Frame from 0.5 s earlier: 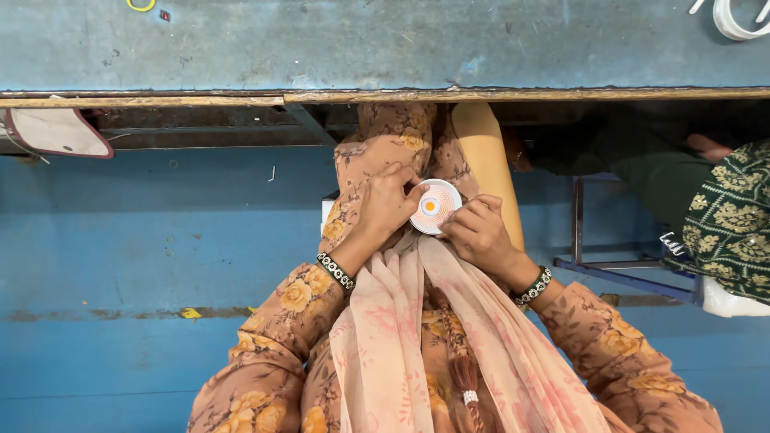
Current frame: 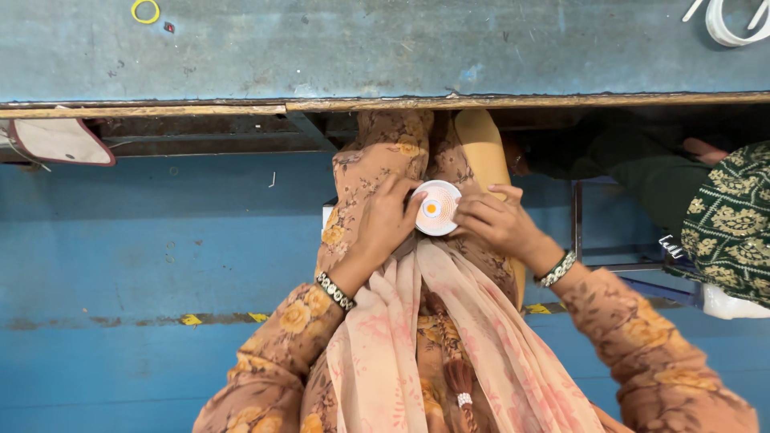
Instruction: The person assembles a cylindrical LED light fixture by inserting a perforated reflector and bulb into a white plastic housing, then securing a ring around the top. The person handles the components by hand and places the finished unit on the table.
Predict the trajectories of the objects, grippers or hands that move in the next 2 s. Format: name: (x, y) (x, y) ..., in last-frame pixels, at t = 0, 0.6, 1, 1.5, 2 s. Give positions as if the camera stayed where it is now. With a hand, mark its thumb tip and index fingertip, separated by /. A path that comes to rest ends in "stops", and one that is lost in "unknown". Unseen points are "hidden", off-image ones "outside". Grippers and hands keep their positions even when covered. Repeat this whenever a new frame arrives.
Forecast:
white cylindrical LED light fixture: (436, 208) (433, 203) (432, 203) (435, 190) (449, 198)
left hand: (423, 192)/(417, 185) (413, 190)/(408, 189) (413, 188)/(406, 187) (409, 202)/(411, 165) (452, 180)/(433, 145)
right hand: (454, 232)/(454, 222) (455, 220)/(457, 210) (455, 220)/(454, 215) (428, 220)/(457, 158) (493, 172)/(452, 156)

